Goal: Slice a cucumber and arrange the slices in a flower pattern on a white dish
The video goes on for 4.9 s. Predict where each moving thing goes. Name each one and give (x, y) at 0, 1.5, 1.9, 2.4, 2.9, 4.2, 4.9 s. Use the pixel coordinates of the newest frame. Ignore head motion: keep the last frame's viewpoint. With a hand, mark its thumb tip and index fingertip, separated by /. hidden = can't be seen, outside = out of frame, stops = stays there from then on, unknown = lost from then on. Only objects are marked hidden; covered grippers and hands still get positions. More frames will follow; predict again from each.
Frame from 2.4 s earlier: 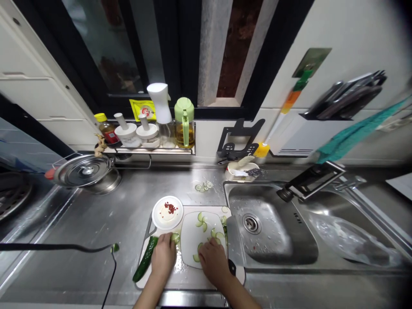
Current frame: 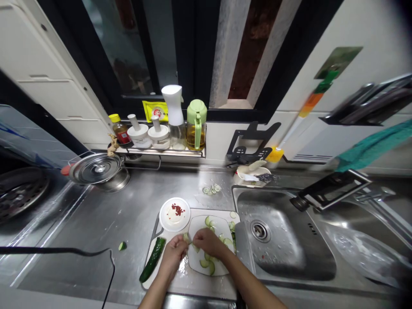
small stack of cucumber slices: (186, 238) (186, 244) (186, 243) (181, 242) (182, 242) (177, 246) (185, 241)
left hand: (190, 241)/(186, 243) (189, 242)/(190, 239) (190, 242)/(190, 239) (178, 242)/(177, 236) (176, 243)/(179, 243) unknown
right hand: (197, 242)/(197, 248) (203, 252)/(197, 242) (202, 252)/(199, 243) (203, 254)/(201, 251) (200, 262)/(197, 262) (182, 249)/(180, 252) (193, 250)/(190, 249)

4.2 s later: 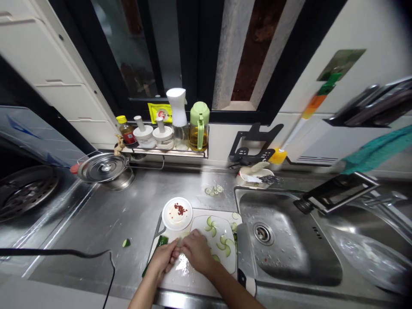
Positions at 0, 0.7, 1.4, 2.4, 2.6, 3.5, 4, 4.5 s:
small stack of cucumber slices: (180, 245) (187, 240) (198, 240) (200, 245) stops
right hand: (184, 247)/(182, 250) (195, 249)/(192, 248) (207, 244)/(202, 247) (202, 245)/(201, 243) (206, 246)/(201, 246) (213, 253)/(209, 257) (213, 257)/(210, 260) (213, 256)/(210, 260)

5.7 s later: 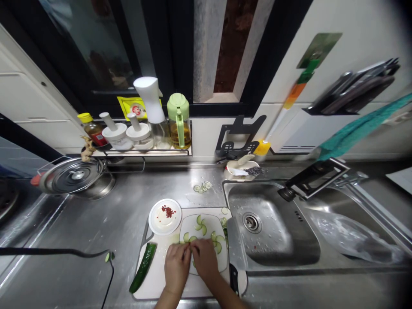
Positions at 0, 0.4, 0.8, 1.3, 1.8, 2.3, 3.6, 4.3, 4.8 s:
left hand: (187, 246)/(189, 245) (187, 246)/(188, 247) (187, 247)/(188, 248) (186, 247)/(188, 248) (164, 222)/(167, 222) (165, 220)/(167, 218) (199, 224)/(199, 229) stops
right hand: (196, 245)/(191, 249) (196, 245)/(192, 248) (195, 245)/(191, 249) (197, 245)/(193, 247) (202, 244)/(197, 247) (204, 245)/(199, 247) (209, 231)/(203, 228) stops

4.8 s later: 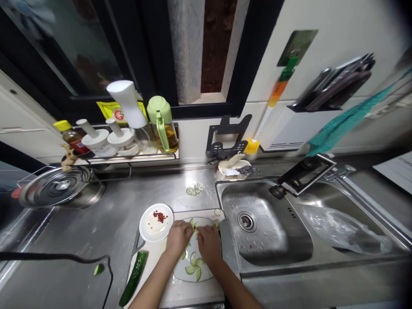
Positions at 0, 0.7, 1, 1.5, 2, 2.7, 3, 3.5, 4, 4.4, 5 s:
left hand: (189, 227)/(191, 230) (154, 224)/(156, 221) (156, 223)/(159, 222) (157, 223)/(159, 225) (190, 236)/(192, 239) (206, 246)/(208, 252) (207, 247)/(208, 252) (200, 243)/(202, 247) (184, 236)/(187, 240) (152, 222)/(153, 223) (153, 218)/(153, 221)
right hand: (201, 234)/(196, 230) (200, 245)/(195, 241) (201, 247)/(196, 243) (203, 248)/(198, 246) (215, 255)/(209, 251) (217, 254)/(211, 250) (216, 252)/(210, 249) (216, 253)/(210, 248) (217, 253)/(210, 249) (212, 251)/(206, 249) (212, 251)/(206, 250)

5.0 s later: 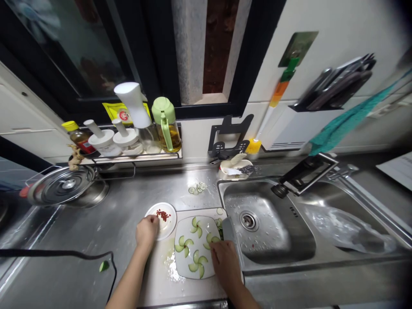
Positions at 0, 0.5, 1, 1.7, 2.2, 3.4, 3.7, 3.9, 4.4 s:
white square dish: (198, 246) (198, 246) (198, 246) (198, 246) (198, 246) (198, 247) (195, 246) (192, 245) (190, 242)
left hand: (156, 217)/(157, 220) (182, 255)/(186, 259) (194, 266)/(198, 271) (193, 265)/(199, 268) (190, 265)/(194, 264) (183, 262)/(179, 255) (180, 262)/(176, 254) (175, 260)/(174, 252) (171, 259)/(170, 249)
right hand: (215, 249)/(208, 248) (212, 258)/(206, 256) (207, 270)/(199, 265) (206, 269)/(199, 263) (211, 267)/(204, 262) (223, 251)/(218, 245) (220, 247)/(217, 245) (216, 248)/(216, 242) (207, 257)/(216, 233)

